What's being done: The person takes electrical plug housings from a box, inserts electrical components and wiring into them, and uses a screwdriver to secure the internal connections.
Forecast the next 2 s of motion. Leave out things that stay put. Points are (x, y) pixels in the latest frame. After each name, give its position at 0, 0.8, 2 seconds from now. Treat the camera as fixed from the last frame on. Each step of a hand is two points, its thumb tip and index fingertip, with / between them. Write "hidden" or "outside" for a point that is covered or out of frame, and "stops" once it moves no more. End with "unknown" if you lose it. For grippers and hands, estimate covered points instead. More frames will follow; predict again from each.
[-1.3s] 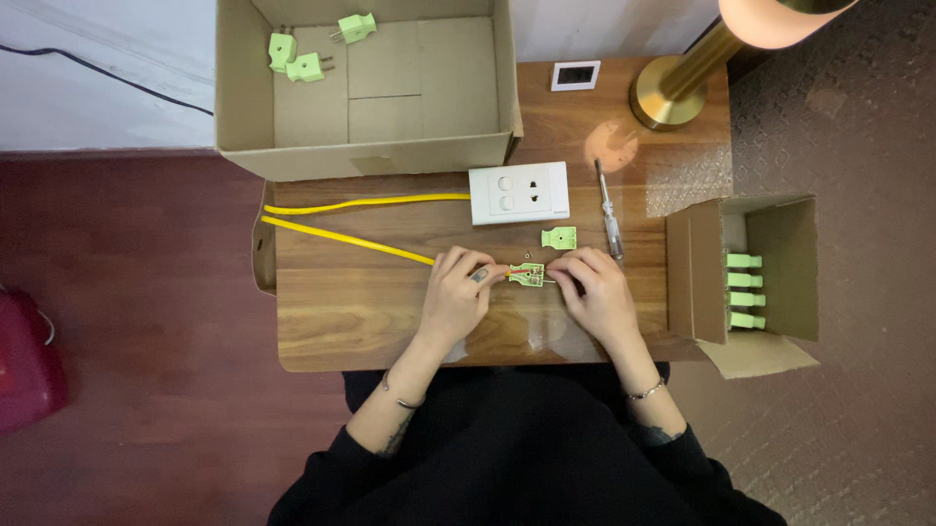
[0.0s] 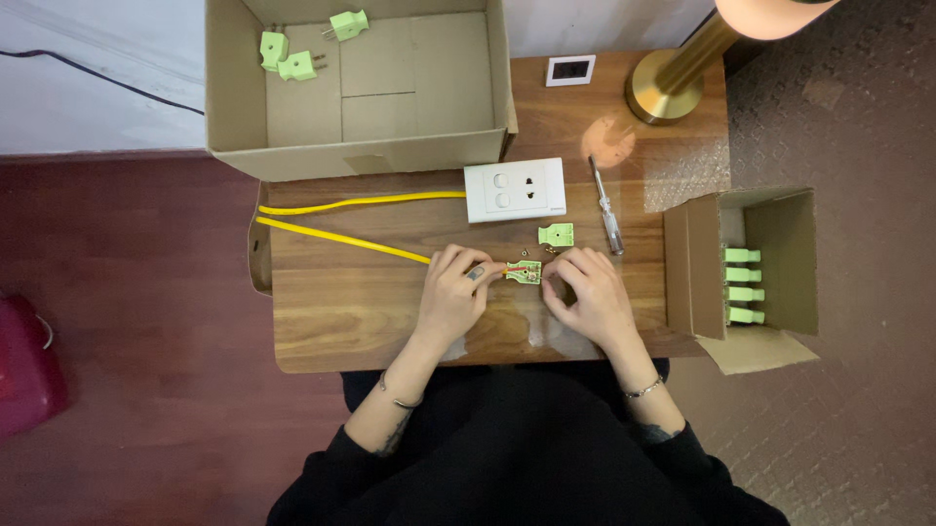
left hand: (501, 271)/(503, 270) (501, 272)/(501, 271) (506, 237)/(509, 236)

